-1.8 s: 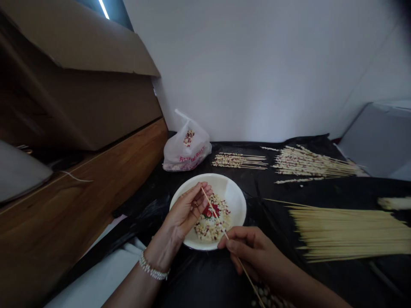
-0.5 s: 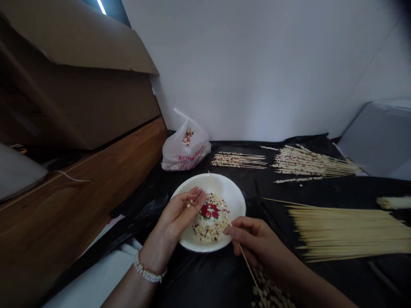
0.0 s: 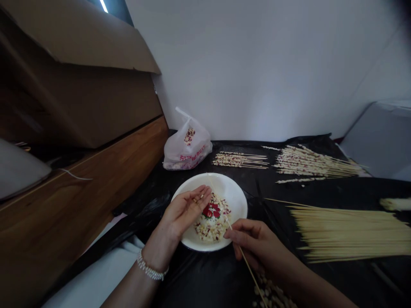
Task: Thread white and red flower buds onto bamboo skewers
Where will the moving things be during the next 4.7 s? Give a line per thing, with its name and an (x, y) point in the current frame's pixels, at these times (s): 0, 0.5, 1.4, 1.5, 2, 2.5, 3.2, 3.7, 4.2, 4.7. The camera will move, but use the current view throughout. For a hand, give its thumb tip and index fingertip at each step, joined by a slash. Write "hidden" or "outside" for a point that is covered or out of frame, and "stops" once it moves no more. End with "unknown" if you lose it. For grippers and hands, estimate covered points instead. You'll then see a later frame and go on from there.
bamboo skewer with flower buds: (234, 234) (226, 241) (226, 241) (227, 241) (226, 241) (227, 240) (227, 239) (227, 238) (232, 233) (235, 231)
left hand: (201, 196)/(205, 185) (198, 190)/(201, 181) (204, 186)/(205, 181) (205, 185)/(206, 181) (204, 185)/(205, 181) (206, 185)/(207, 182) (197, 184)/(201, 181) (199, 184)/(203, 182) (221, 199)/(224, 200) (219, 201)/(221, 209)
right hand: (224, 231)/(227, 243) (222, 245)/(217, 254) (223, 246)/(218, 257) (223, 246)/(218, 256) (222, 246)/(217, 254) (223, 244)/(218, 254) (222, 242)/(217, 254) (222, 238)/(217, 251) (225, 231)/(223, 244) (226, 227)/(228, 243)

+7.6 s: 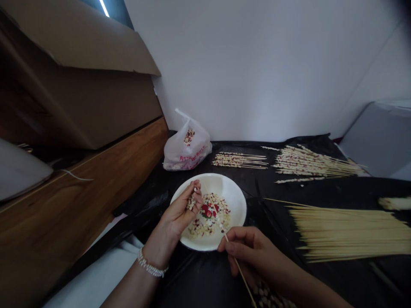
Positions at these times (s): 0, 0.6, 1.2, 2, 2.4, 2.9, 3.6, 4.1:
handful of white and red flower buds: (193, 202) (193, 203) (194, 204) (194, 203) (193, 203) (194, 204) (204, 214) (194, 202)
left hand: (196, 191)/(197, 181) (199, 195)/(199, 181) (200, 191)/(198, 179) (199, 188)/(200, 182) (199, 190)/(200, 182) (203, 190)/(203, 182) (218, 203)/(216, 200) (199, 196)/(202, 185)
right hand: (220, 242)/(220, 254) (219, 248)/(217, 260) (220, 245)/(217, 255) (220, 244)/(218, 255) (220, 242)/(217, 255) (221, 240)/(219, 254) (224, 234)/(222, 245) (223, 232)/(222, 243)

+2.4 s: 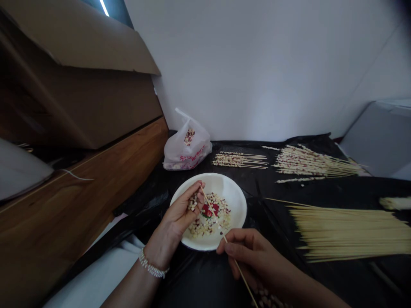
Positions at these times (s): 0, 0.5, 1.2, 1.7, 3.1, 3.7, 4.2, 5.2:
bamboo skewer with flower buds: (226, 240) (227, 240) (230, 233) (231, 233) (228, 239) (225, 242) stops
handful of white and red flower buds: (193, 203) (194, 204) (204, 214) (194, 202) stops
left hand: (199, 189)/(200, 182) (203, 190)/(203, 181) (219, 203)/(216, 200) (200, 196)/(202, 185) (201, 194)/(202, 181) (199, 189)/(201, 180) stops
right hand: (221, 242)/(218, 254) (221, 240)/(219, 254) (224, 233)/(223, 244) (224, 231)/(222, 243) (221, 239)/(220, 252) (221, 244)/(216, 256) stops

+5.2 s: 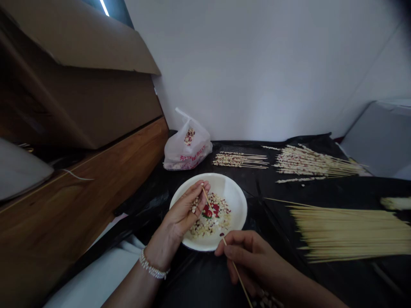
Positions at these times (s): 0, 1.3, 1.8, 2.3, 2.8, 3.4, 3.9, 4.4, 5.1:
bamboo skewer with flower buds: (225, 243) (226, 241) (226, 241) (225, 241) (226, 241) (228, 237) (229, 237) (231, 234) (232, 233)
handful of white and red flower buds: (195, 204) (194, 204) (194, 203) (194, 204) (195, 204) (193, 203) (195, 204) (200, 216) (194, 202)
left hand: (201, 190)/(201, 182) (199, 183)/(199, 185) (202, 186)/(196, 190) (203, 187)/(196, 191) (204, 189)/(200, 190) (197, 185)/(196, 188) (206, 186)/(201, 192) (216, 196)/(215, 203) (201, 191)/(202, 186)
right hand: (220, 245)/(215, 257) (220, 241)/(216, 257) (220, 241)/(217, 256) (218, 243)/(216, 256) (219, 243)/(219, 255) (223, 235)/(217, 247) (224, 236)/(218, 246) (225, 233)/(220, 245) (225, 230)/(222, 244)

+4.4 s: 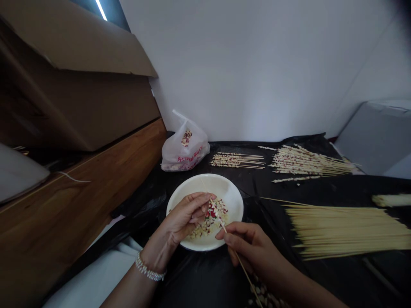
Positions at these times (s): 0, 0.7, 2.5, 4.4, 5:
handful of white and red flower buds: (196, 216) (191, 203) hidden hidden (191, 205)
left hand: (213, 196)/(211, 203) (198, 191)/(199, 187) unknown
right hand: (221, 232)/(217, 244) (221, 230)/(219, 244) (218, 237)/(214, 251) stops

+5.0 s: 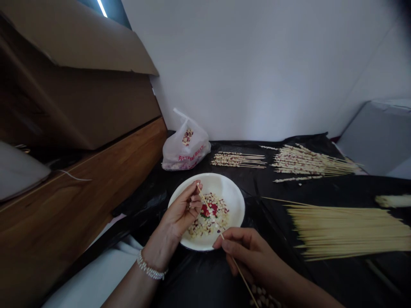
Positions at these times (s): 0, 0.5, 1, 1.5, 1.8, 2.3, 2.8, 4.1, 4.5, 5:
handful of white and red flower buds: (191, 204) (192, 204) (192, 204) (192, 204) (192, 205) (199, 218) (192, 202) stops
left hand: (197, 187)/(198, 185) (199, 187)/(198, 185) (202, 188)/(201, 184) (199, 185)/(198, 187) (204, 186)/(202, 189) (217, 201)/(215, 206) (196, 199)/(198, 186) (203, 192)/(200, 183) (203, 196)/(200, 184) unknown

